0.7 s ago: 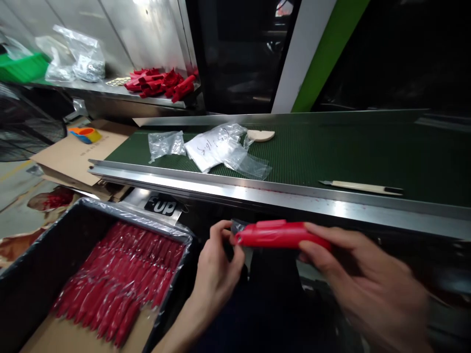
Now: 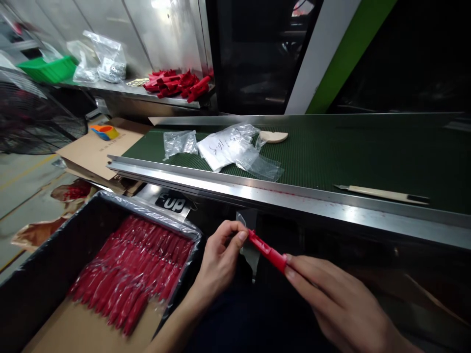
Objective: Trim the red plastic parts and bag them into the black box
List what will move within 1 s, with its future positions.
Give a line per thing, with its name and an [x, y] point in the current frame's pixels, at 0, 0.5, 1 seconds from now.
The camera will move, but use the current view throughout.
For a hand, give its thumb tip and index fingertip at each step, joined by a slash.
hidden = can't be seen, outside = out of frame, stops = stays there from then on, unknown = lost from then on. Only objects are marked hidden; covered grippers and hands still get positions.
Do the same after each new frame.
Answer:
red plastic part: [265, 250] [258, 255] [247, 240]
small clear plastic bag: [244, 226] [247, 243] [231, 229]
left hand: [246, 231]/[248, 237] [243, 239]/[247, 246] [238, 249]/[243, 253]
right hand: [317, 296]/[287, 279] [299, 282]/[275, 272] [278, 267]/[271, 255]

